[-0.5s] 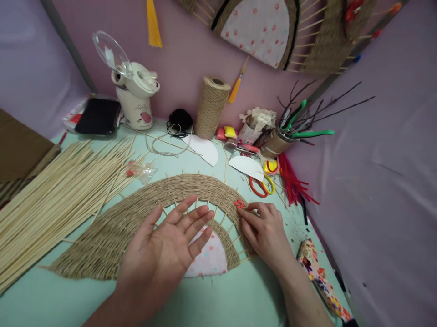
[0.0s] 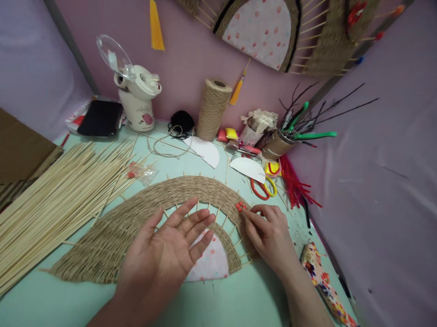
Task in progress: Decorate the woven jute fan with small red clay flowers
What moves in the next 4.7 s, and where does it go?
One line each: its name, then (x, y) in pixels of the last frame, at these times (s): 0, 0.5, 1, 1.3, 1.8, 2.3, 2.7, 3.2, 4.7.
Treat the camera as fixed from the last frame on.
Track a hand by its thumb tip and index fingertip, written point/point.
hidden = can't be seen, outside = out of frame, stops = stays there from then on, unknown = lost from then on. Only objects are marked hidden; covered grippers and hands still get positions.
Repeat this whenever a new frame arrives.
right hand: (247, 219)/(240, 211) (244, 220)/(238, 212) (250, 217)/(244, 210) (246, 218)/(240, 213) (247, 218)/(240, 211) (247, 218)/(240, 207) (241, 218)/(236, 205) (242, 216)/(238, 202) (246, 219)/(240, 210)

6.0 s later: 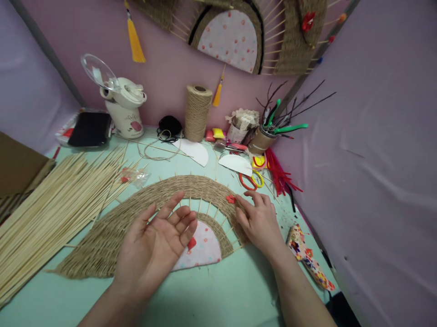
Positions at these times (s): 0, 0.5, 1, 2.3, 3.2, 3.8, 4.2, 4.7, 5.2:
yellow clay packet: (258, 162) (258, 162) (258, 162) (258, 162) (258, 162) (256, 161) (261, 153) (220, 181) (178, 210)
left hand: (164, 205)/(178, 194) (164, 205)/(179, 195) (162, 205)/(179, 192) (195, 244)/(193, 249) (192, 240)/(205, 230) (193, 241)/(207, 235) (197, 239)/(206, 233) (191, 221)/(188, 208) (177, 209)/(172, 201)
right hand: (238, 207)/(234, 198) (235, 207)/(232, 195) (227, 208)/(225, 197) (245, 200)/(237, 189) (257, 156)/(255, 157) (252, 155)/(255, 151) (264, 146)/(267, 142) (236, 167)/(239, 163) (197, 217)/(206, 204)

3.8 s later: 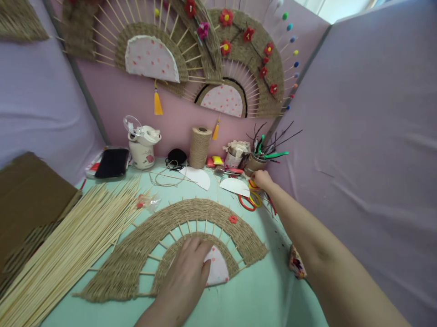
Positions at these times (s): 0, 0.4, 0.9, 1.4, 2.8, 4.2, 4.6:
yellow clay packet: (253, 183) (256, 176) (224, 201) (192, 226) (203, 225) (189, 223) (192, 225)
left hand: (203, 259)/(215, 253) (207, 257)/(214, 252) (203, 237)/(199, 226) (192, 226)/(185, 221) (204, 235)/(201, 225) (196, 229)/(183, 214) (199, 233)/(183, 213)
right hand: (249, 178)/(251, 174) (258, 170)/(260, 166) (235, 189)/(238, 186) (208, 232)/(214, 222) (209, 229)/(207, 235) (217, 229)/(215, 247) (208, 232)/(203, 228)

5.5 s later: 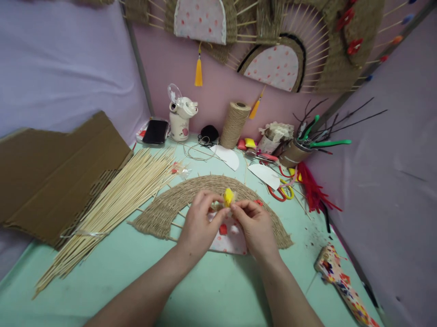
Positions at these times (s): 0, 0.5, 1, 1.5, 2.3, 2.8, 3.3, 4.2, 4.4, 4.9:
yellow clay packet: (228, 197) (225, 196) (224, 197) (226, 197) (223, 206) (225, 208) (224, 208) (199, 190) stops
tiny yellow clay ball: hidden hidden hidden hidden hidden hidden hidden (233, 207) (228, 207) (224, 205)
left hand: (226, 208)/(225, 203) (223, 209)/(226, 214) (222, 208)/(222, 215) (220, 209)/(222, 216) (222, 209)/(230, 196) (223, 209)/(229, 197) (223, 207)/(228, 198) (228, 204)/(231, 210) (230, 205)/(231, 214) (229, 204)/(223, 205)

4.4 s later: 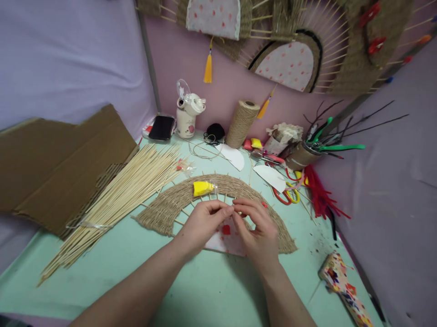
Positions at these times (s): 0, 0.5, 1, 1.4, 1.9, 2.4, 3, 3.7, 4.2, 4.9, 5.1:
tiny yellow clay ball: (234, 208) (229, 205) (231, 209) (213, 209) hidden hidden hidden (210, 211) (231, 210) (265, 208) hidden
left hand: (235, 206)/(236, 215) (234, 205)/(228, 205) (225, 203)/(227, 196) (218, 199)/(224, 187) (191, 180)/(219, 175) (188, 178)/(219, 175) (189, 178)/(222, 176) (194, 181)/(225, 181) (191, 180)/(220, 177) (198, 181)/(220, 179) (201, 181)/(220, 180)
right hand: (236, 211)/(231, 210) (243, 208)/(236, 204) (245, 209)/(236, 206) (243, 213)/(237, 206) (206, 246)/(206, 210) (209, 244)/(207, 208) (208, 249)/(206, 210) (214, 249)/(212, 204) (214, 244)/(208, 211) (268, 210)/(263, 206) (273, 203)/(269, 203)

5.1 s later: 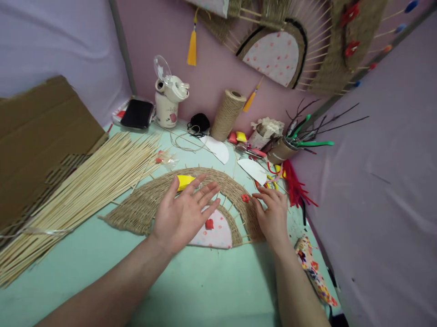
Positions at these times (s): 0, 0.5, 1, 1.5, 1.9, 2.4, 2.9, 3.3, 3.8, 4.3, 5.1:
red clay lump: (209, 224) (209, 224) (209, 224) (209, 224) (209, 224) (209, 224) (209, 224) (209, 224) (209, 224) (208, 222) (208, 213)
left hand: (182, 175)/(204, 173) (181, 177)/(205, 175) (183, 176)/(204, 176) (185, 178)/(204, 176) (185, 178)/(204, 176) (185, 177)/(204, 175) (186, 177)/(204, 175) (186, 178)/(204, 176) (197, 184)/(199, 185) (202, 183)/(193, 203) (214, 210)/(208, 206)
right hand: (255, 196)/(251, 195) (248, 196)/(246, 197) (251, 200)/(245, 196) (248, 201)/(243, 197) (250, 202)/(244, 197) (251, 202)/(245, 196) (248, 202)/(244, 195) (252, 200)/(247, 193) (276, 201)/(268, 188) (213, 217)/(210, 214) (207, 219)/(215, 215)

